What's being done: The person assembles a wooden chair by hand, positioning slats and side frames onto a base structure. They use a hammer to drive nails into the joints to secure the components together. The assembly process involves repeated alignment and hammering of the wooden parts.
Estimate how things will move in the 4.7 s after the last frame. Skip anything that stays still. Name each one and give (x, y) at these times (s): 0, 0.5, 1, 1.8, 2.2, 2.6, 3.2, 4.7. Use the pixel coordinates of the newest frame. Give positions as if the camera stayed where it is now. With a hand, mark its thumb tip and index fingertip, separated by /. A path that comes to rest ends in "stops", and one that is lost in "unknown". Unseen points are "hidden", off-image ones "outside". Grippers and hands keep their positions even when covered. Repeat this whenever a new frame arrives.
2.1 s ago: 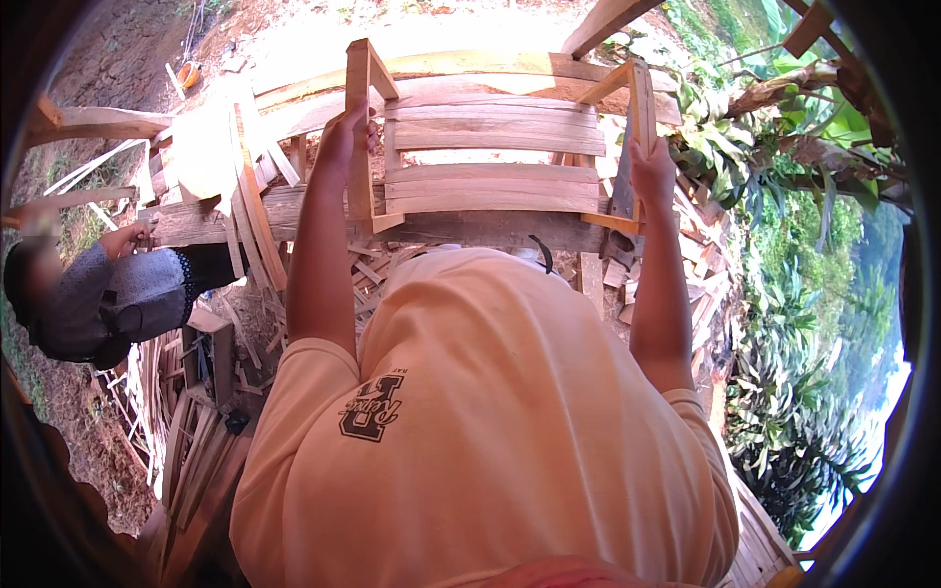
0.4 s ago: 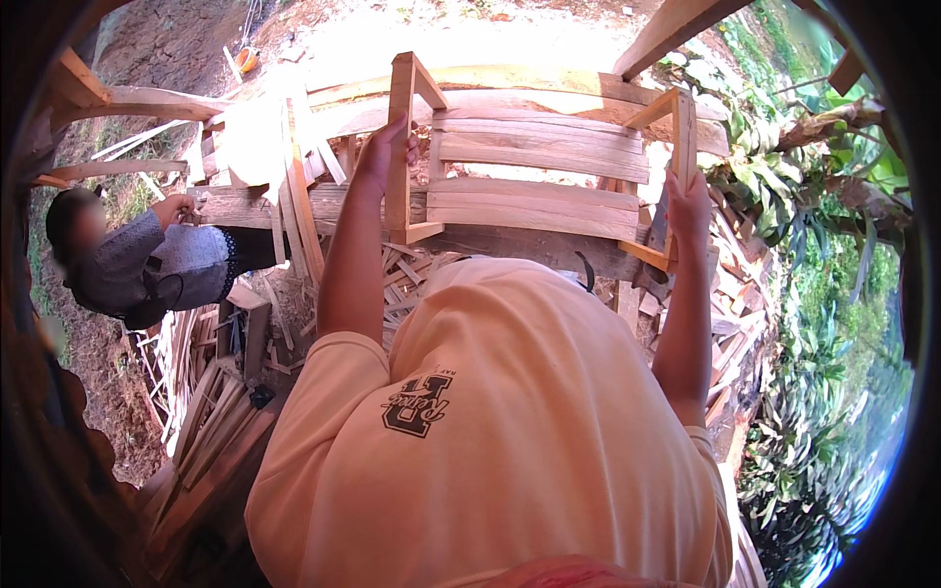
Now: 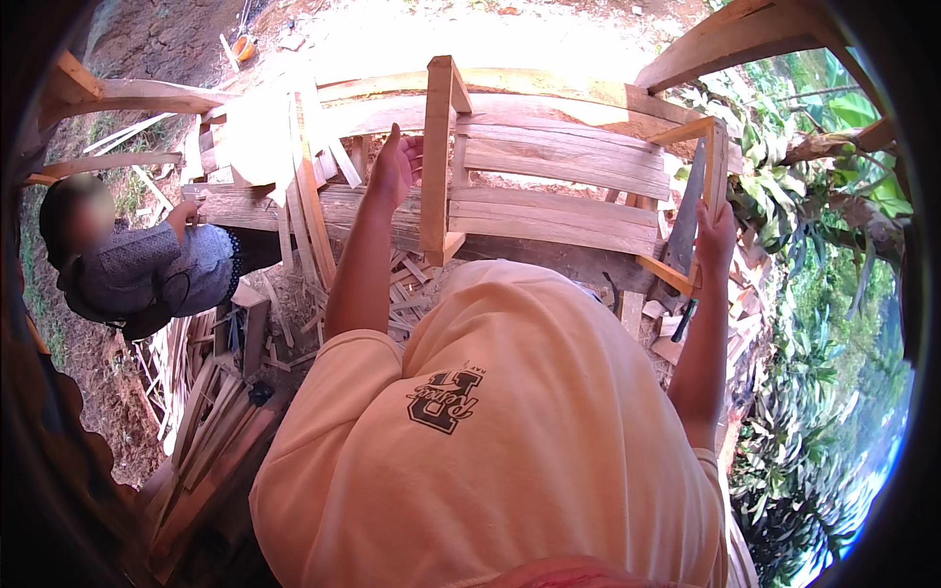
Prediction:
left hand: (399, 126)/(428, 139) (436, 151)/(432, 156) (487, 120)/(466, 125) (474, 122)/(468, 128) (465, 121)/(459, 125) (465, 123)/(461, 129) (280, 217)/(277, 221) (267, 196)/(265, 204)
right hand: (702, 201)/(709, 208) (712, 209)/(719, 216) (718, 212)/(724, 217) (712, 216)/(722, 224) (705, 212)/(717, 217) (715, 217)/(723, 223) (723, 211)/(734, 214) (715, 212)/(735, 217)

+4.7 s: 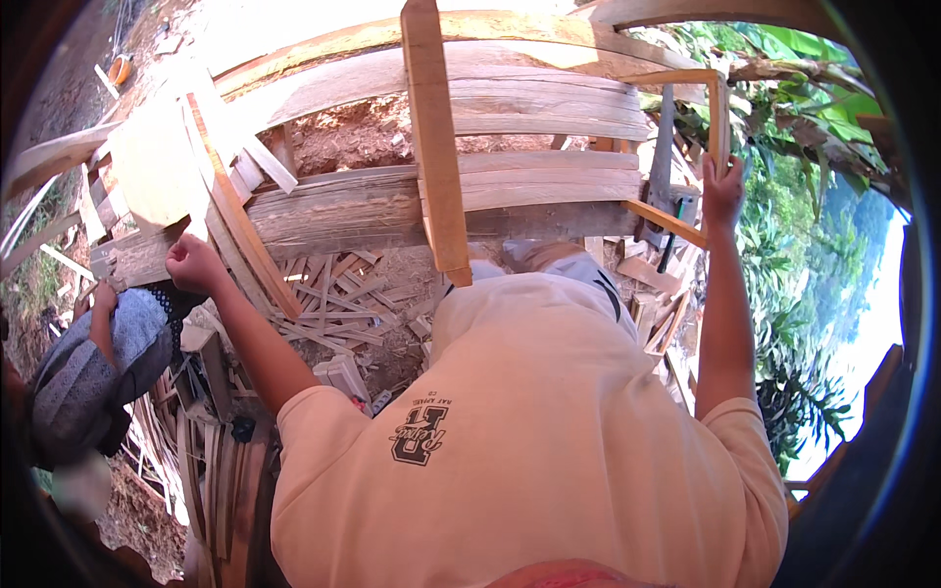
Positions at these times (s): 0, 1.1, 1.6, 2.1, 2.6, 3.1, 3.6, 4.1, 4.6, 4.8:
hammer with green and black handle: (670, 243) (670, 243) (670, 243) (670, 243) (670, 243) (670, 243) (670, 243) (670, 243) (668, 215) (667, 208)
left hand: (185, 239)/(185, 248) (392, 183)/(394, 176) (402, 188)/(405, 180) (406, 187)/(409, 180) (401, 188)/(407, 179) (409, 185)/(412, 179) (402, 189)/(408, 185) (352, 202)/(347, 200) (364, 281)/(359, 279) (375, 292)/(368, 289)
right hand: (708, 156)/(725, 158) (600, 153)/(628, 162) (599, 155)/(623, 163) (599, 155)/(626, 164) (598, 158)/(626, 160) (596, 157)/(622, 167) (599, 157)/(629, 160) (619, 251)/(624, 246) (651, 226)/(659, 226) (649, 221)/(655, 222)

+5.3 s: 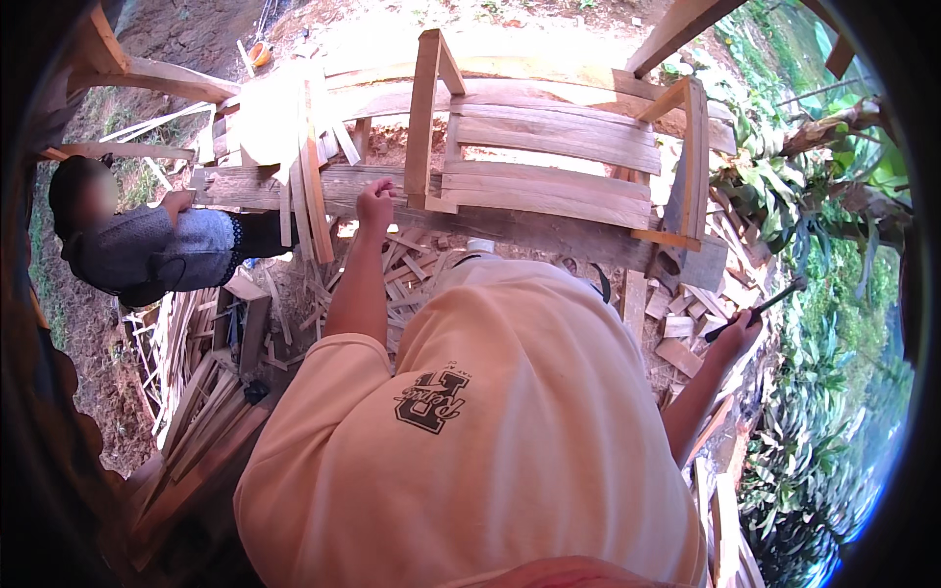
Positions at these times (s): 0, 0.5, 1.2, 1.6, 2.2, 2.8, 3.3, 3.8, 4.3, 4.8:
hammer with green and black handle: (762, 309) (560, 184) (628, 190) (650, 203) (644, 201) (642, 201) (644, 205) (544, 169) (505, 150) (506, 155)
left hand: (389, 186)/(391, 180) (432, 162)/(434, 163) (453, 173)/(453, 177) (450, 175)/(451, 179) (445, 169)/(444, 182) (448, 170)/(449, 180) (446, 172)/(447, 180) (446, 161)/(450, 163) (454, 166)/(457, 166) (454, 167)/(457, 167)
right hand: (748, 310)/(746, 308) (587, 235)/(593, 239) (632, 217)/(633, 216) (644, 225)/(641, 224) (633, 227)/(632, 231) (635, 229)/(636, 231) (638, 231)/(640, 233) (567, 220)/(573, 209) (527, 197)/(530, 190) (527, 201)/(529, 197)

